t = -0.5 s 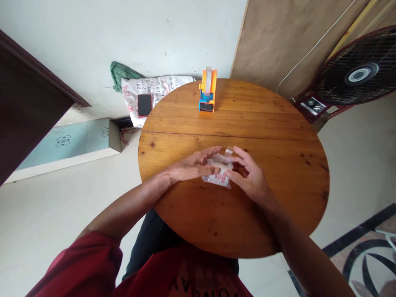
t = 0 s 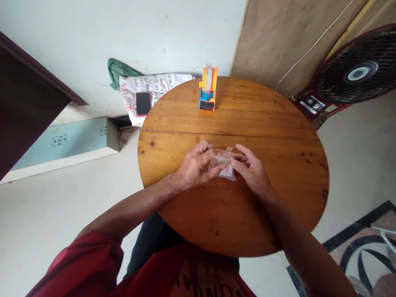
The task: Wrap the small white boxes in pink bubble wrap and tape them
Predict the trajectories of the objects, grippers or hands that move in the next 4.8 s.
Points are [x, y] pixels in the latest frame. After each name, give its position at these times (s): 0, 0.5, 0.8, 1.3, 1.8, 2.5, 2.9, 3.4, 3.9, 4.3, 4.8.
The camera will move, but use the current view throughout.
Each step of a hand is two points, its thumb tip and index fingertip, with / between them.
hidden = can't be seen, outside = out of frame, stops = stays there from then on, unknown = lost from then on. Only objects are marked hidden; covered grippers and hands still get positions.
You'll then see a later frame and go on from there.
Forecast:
left hand: [224, 167]/[222, 155] [225, 172]/[229, 164] [226, 174]/[230, 162] [227, 173]/[230, 161] [229, 174]/[229, 154] [228, 173]/[226, 151] [228, 173]/[227, 154] [218, 168]/[225, 145] [223, 172]/[226, 146] [223, 172]/[227, 147] [222, 169]/[226, 149]
right hand: [231, 160]/[233, 145] [232, 147]/[232, 139] [233, 147]/[233, 142] [231, 152]/[232, 150] [238, 164]/[225, 155] [238, 173]/[222, 165] [257, 163]/[241, 151] [233, 181]/[238, 142] [231, 172]/[231, 143] [229, 172]/[230, 144] [225, 172]/[227, 143]

